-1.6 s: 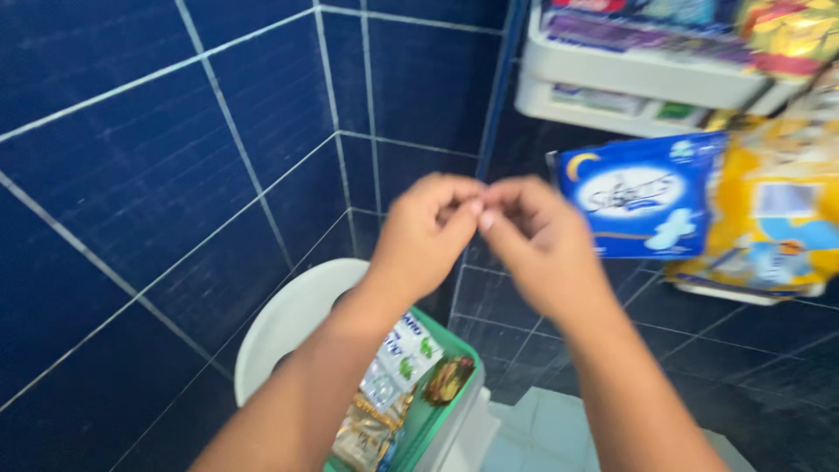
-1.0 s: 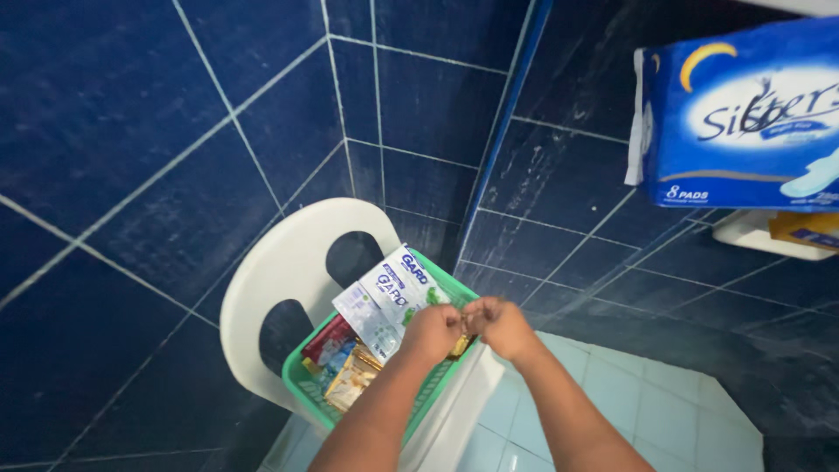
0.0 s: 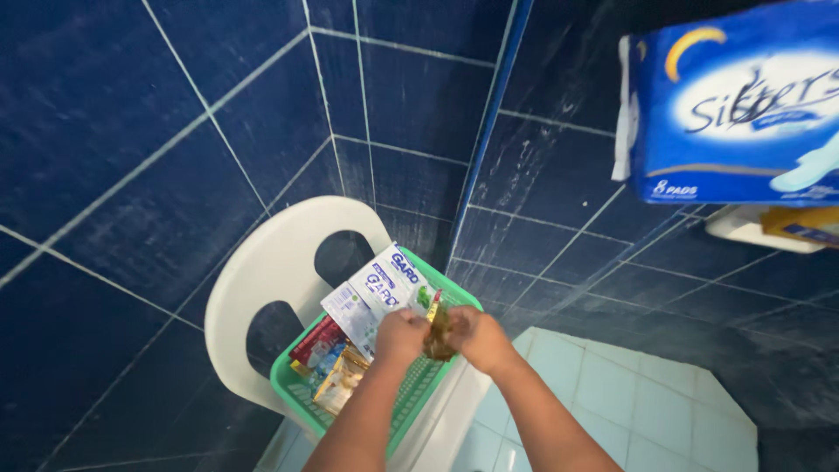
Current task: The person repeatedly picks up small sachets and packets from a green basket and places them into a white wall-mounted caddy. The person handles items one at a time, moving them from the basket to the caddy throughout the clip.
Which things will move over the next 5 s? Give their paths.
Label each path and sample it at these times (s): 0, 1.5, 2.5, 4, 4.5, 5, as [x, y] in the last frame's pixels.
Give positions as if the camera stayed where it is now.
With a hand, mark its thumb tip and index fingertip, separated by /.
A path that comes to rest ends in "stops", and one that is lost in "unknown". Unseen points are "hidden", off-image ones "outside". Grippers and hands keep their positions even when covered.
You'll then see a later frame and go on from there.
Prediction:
gold Keratin sachet: [440, 333] hidden hidden outside hidden hidden

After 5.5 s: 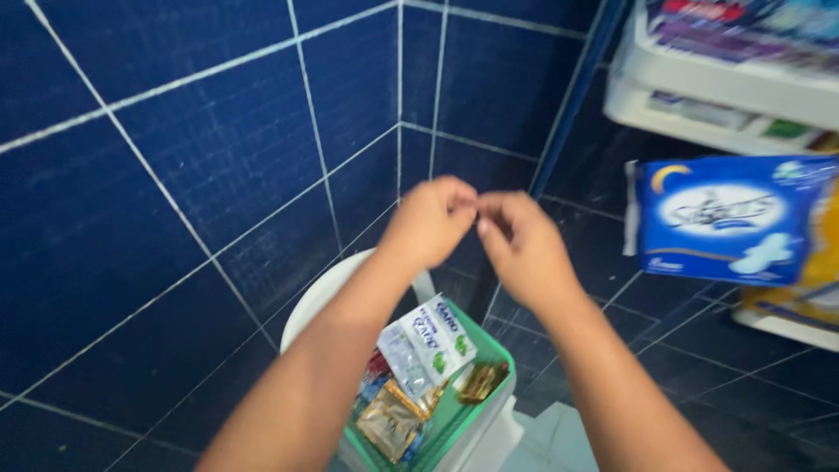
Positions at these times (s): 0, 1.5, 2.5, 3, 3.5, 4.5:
gold Keratin sachet: [482, 382] [479, 367] [461, 346] [465, 332] [514, 347] [575, 288]
left hand: [471, 209]/[472, 199] [467, 377]/[469, 378] [450, 320]/[434, 312] [446, 293]/[442, 305] [487, 286]/[497, 268] [449, 214]/[448, 243]
right hand: [481, 227]/[477, 207] [485, 369]/[491, 354] [472, 338]/[463, 339] [490, 301]/[483, 308] [492, 288]/[491, 299] [552, 201]/[556, 214]

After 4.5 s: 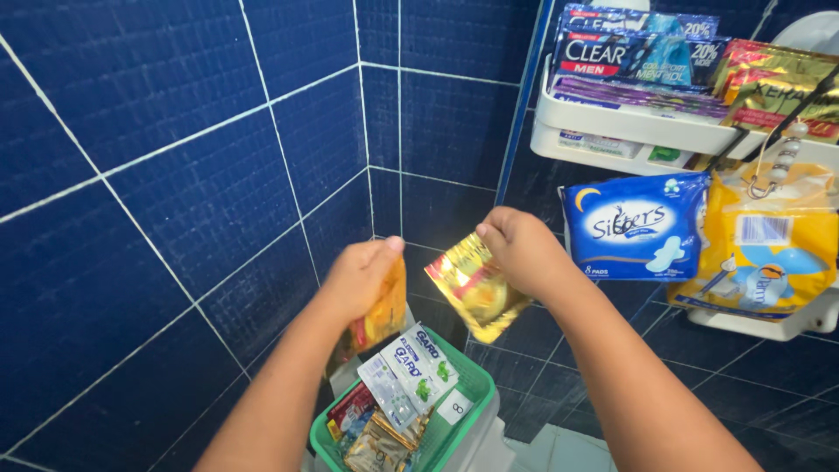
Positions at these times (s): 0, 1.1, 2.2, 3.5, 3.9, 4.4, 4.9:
gold Keratin sachet: [477, 286] outside outside outside outside outside outside
gold Keratin sachet: [383, 304] [531, 342] [603, 321] [743, 188] [732, 201] [735, 190] [704, 203]
gold Keratin sachet: hidden [491, 381] [537, 368] [630, 254] [632, 260] [625, 234] [623, 262]
left hand: [400, 244]/[402, 269] [564, 283]/[544, 299] [667, 255]/[636, 267] [789, 138]/[759, 153] [776, 151]/[755, 159] outside/[768, 115] [712, 106]/[671, 138]
right hand: [477, 227]/[484, 237] outside outside [838, 143]/outside [828, 132]/outside outside [709, 168]/[714, 160]

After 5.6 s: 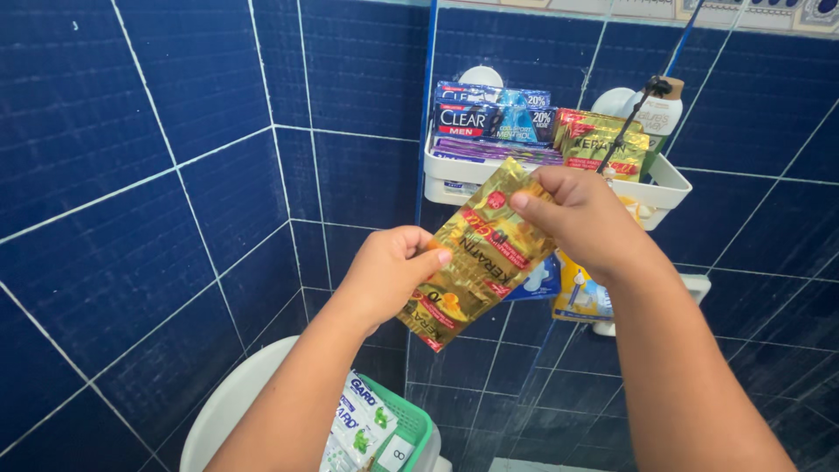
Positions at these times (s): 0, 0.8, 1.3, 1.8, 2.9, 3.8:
gold Keratin sachet: [505, 226] [565, 188] [549, 194] [612, 230] [671, 147] [617, 149]
gold Keratin sachet: [446, 296] [439, 279] [458, 287] [527, 288] [572, 217] [569, 229]
left hand: [449, 253]/[448, 260] [424, 227]/[429, 230] [472, 218]/[472, 231] [585, 218]/[577, 220] [630, 168]/[618, 158] [609, 194]/[582, 192]
right hand: [515, 200]/[504, 200] [597, 174]/[585, 168] [576, 207]/[588, 177] [639, 223]/[626, 212] [683, 158]/[681, 152] [639, 174]/[648, 176]

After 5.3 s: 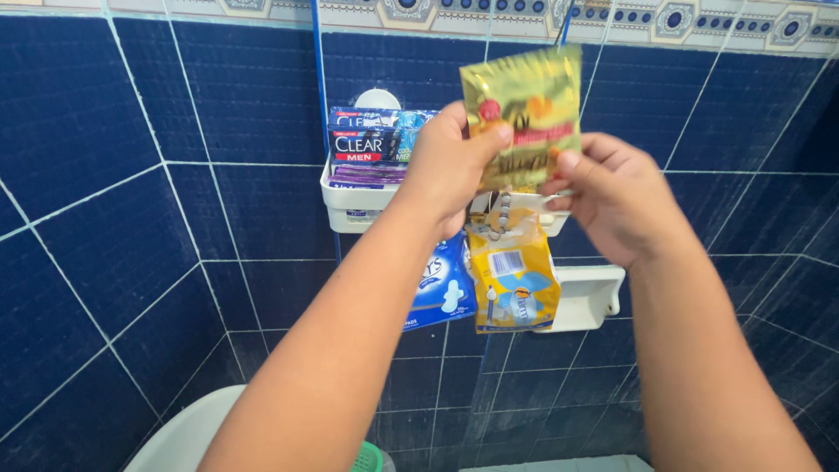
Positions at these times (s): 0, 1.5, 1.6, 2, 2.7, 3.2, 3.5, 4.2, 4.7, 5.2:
gold Keratin sachet: [524, 121] [541, 141] [541, 146] [532, 161] [519, 164] stops
left hand: [508, 129]/[511, 119] [497, 155]/[497, 132] [503, 157]/[499, 137] [493, 170]/[488, 166] [472, 164]/[467, 138] [472, 250]/[484, 217] [476, 253]/[485, 215] [486, 248]/[487, 225] [491, 251]/[488, 216] [489, 198]/[491, 140]
right hand: [564, 155]/[554, 148] [559, 122]/[560, 117] [555, 131]/[555, 125] [535, 156]/[541, 147] [540, 237]/[547, 220] [518, 248]/[525, 218] [519, 244]/[524, 217] [520, 249]/[523, 220] [510, 259]/[524, 221] [561, 187]/[582, 147]

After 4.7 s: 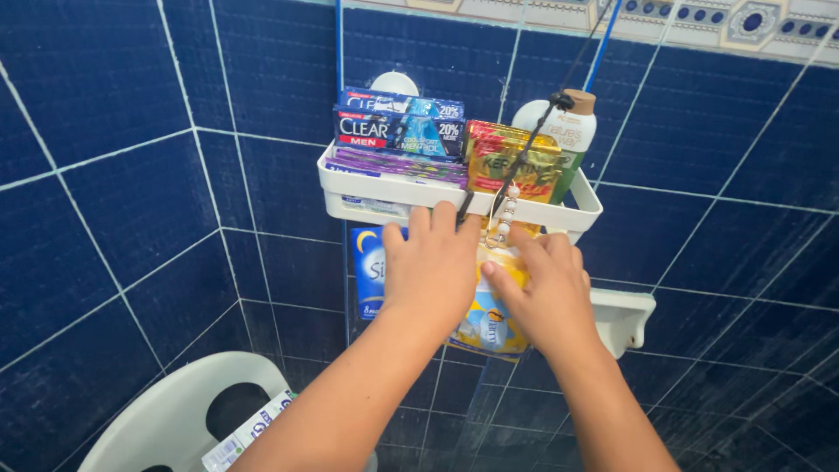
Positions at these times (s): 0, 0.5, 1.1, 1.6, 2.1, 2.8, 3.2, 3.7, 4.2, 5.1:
strip of pale gold sachets: hidden hidden hidden hidden hidden outside outside outside [288, 455] outside
left hand: [466, 260]/[469, 221] [465, 201]/[473, 137] [469, 203]/[477, 137] [484, 200]/[493, 131] [465, 211]/[482, 129] [218, 414]/[227, 384] outside outside/[263, 465] outside [268, 467]/[272, 466]
right hand: [490, 271]/[513, 231] [555, 198]/[588, 156] [526, 186]/[538, 162] [542, 183]/[567, 143] [546, 174]/[559, 121] [199, 420]/[185, 397] outside outside [331, 428]/[340, 413] outside/[293, 470]

